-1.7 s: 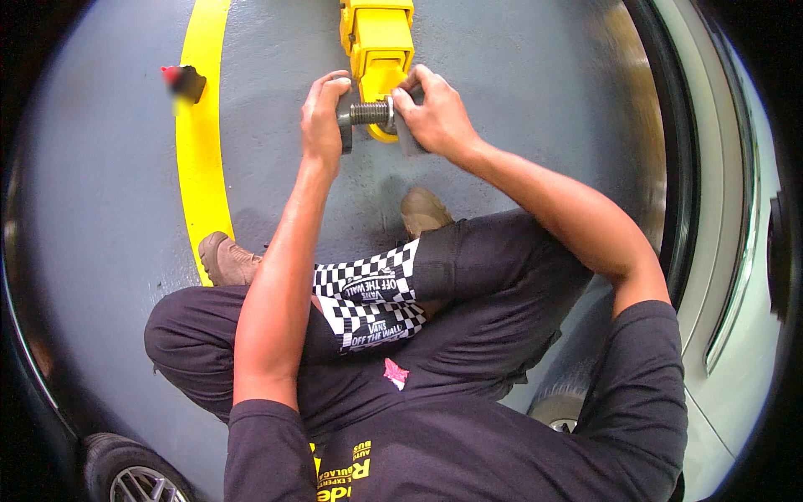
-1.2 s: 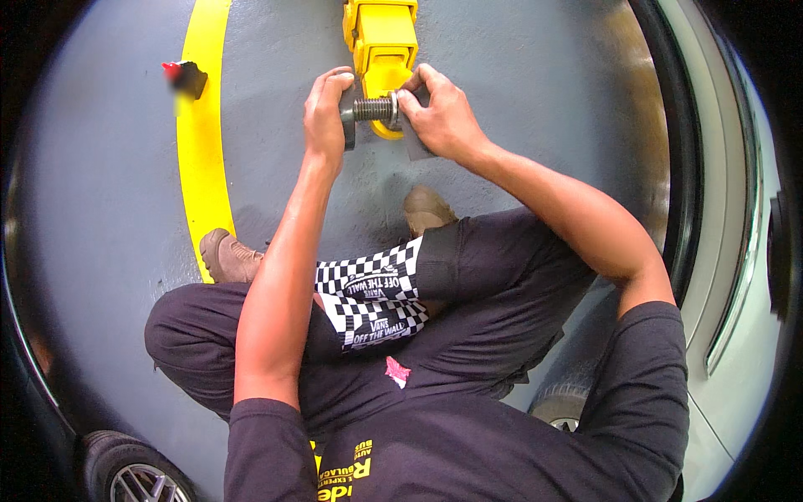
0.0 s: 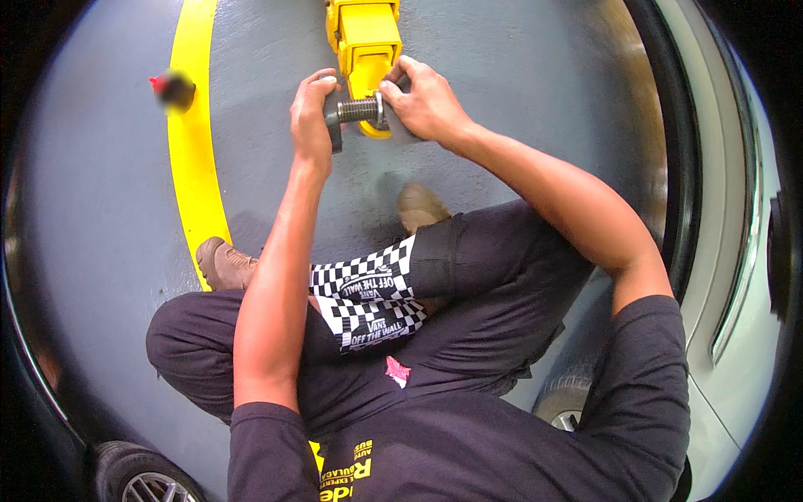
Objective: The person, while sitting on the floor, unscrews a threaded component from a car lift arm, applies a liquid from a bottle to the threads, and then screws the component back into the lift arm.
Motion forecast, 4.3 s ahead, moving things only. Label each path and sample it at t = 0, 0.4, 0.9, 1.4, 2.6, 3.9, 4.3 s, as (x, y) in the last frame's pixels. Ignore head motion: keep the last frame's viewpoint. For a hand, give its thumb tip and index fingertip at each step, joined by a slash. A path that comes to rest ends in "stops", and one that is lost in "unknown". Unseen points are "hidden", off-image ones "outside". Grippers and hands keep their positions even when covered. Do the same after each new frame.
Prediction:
gray piece of sandpaper: (398, 127) (399, 125) (397, 123) (398, 136) (397, 133) (401, 143) (392, 132)
right hand: (382, 86)/(391, 81) (383, 82)/(395, 79) (382, 86)/(390, 84) (383, 94)/(391, 91) (384, 91)/(394, 87) (418, 172)/(395, 96) (411, 133)/(392, 85)

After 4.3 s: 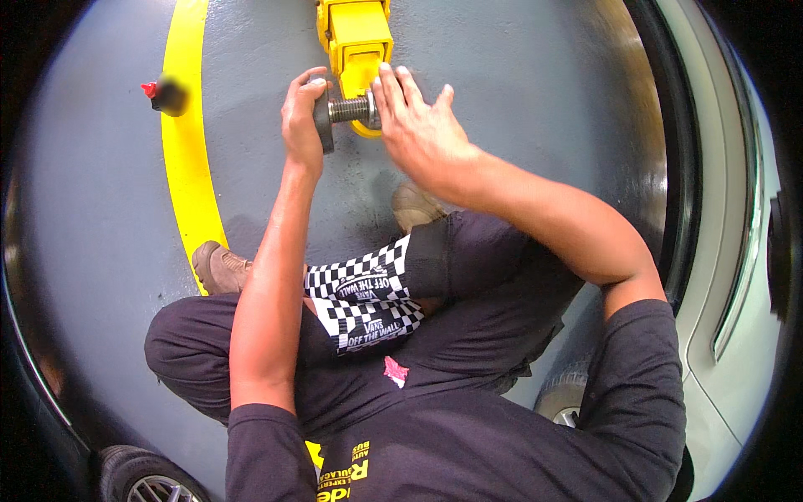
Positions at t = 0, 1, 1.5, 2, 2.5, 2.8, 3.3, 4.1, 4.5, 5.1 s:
gray piece of sandpaper: (386, 131) (412, 104) (407, 86) (406, 91) (392, 120) (390, 137) (389, 114) (389, 119) (387, 115) (396, 101)
right hand: (406, 132)/(385, 83) (400, 157)/(385, 105) (399, 133)/(384, 82) (407, 127)/(384, 84) (405, 132)/(387, 89) (415, 136)/(384, 90) (412, 122)/(390, 78) (406, 113)/(385, 75) (404, 113)/(383, 75) (422, 100)/(397, 61)

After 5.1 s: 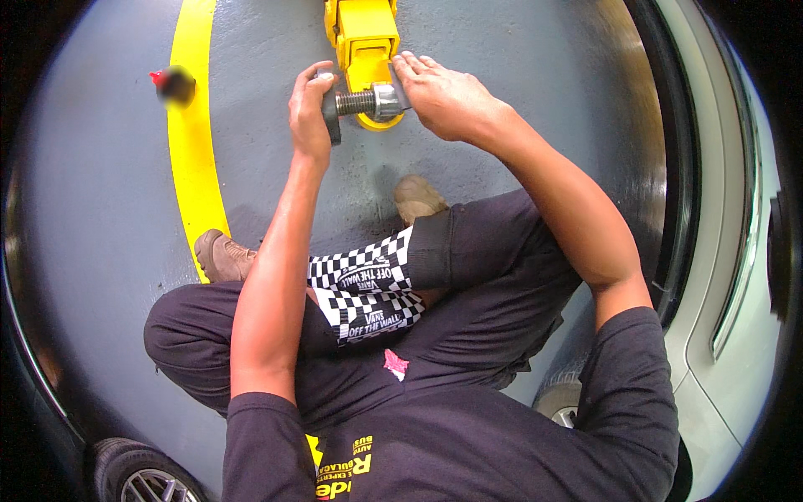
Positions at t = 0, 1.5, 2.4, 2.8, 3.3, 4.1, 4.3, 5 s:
gray piece of sandpaper: (400, 95) (393, 109) (390, 130) (390, 132) (394, 112) (396, 109) (393, 132) (390, 131)
right hand: (426, 94)/(403, 57) (412, 106)/(393, 70) (405, 121)/(393, 86) (409, 114)/(388, 81) (407, 104)/(386, 68) (412, 104)/(385, 71) (418, 117)/(389, 80) (405, 118)/(393, 83)

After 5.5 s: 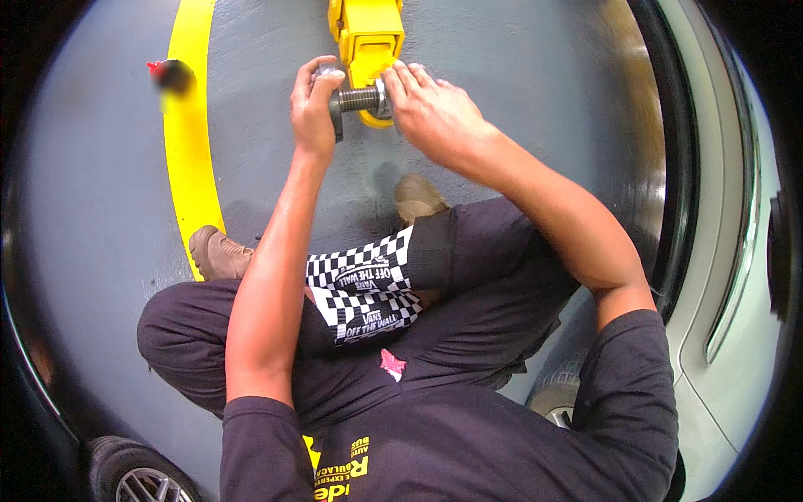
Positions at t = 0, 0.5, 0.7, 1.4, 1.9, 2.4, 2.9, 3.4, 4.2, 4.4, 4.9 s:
gray piece of sandpaper: (398, 113) (392, 105) (415, 81) (414, 77) (413, 75) (389, 109) (404, 91) (418, 73) (390, 102) (415, 84) (391, 107)
right hand: (402, 106)/(395, 72) (402, 105)/(385, 66) (402, 128)/(387, 78) (410, 110)/(386, 74) (406, 110)/(385, 70) (402, 104)/(386, 65) (403, 120)/(387, 77) (407, 115)/(394, 66) (404, 105)/(396, 63) stops

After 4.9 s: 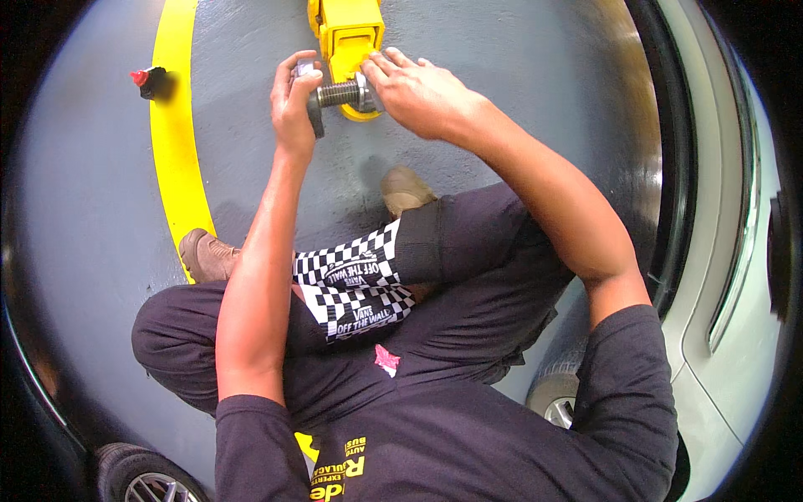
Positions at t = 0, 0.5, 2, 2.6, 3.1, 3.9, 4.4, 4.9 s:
gray piece of sandpaper: (375, 99) (372, 103) (371, 98) (403, 70) (373, 93) (381, 90) (364, 97) (375, 93)
right hand: (390, 97)/(369, 61) (386, 98)/(367, 62) (382, 103)/(370, 64) (385, 108)/(372, 64) (384, 97)/(374, 58) (409, 87)/(382, 56) (386, 109)/(373, 69) (404, 89)/(368, 62)

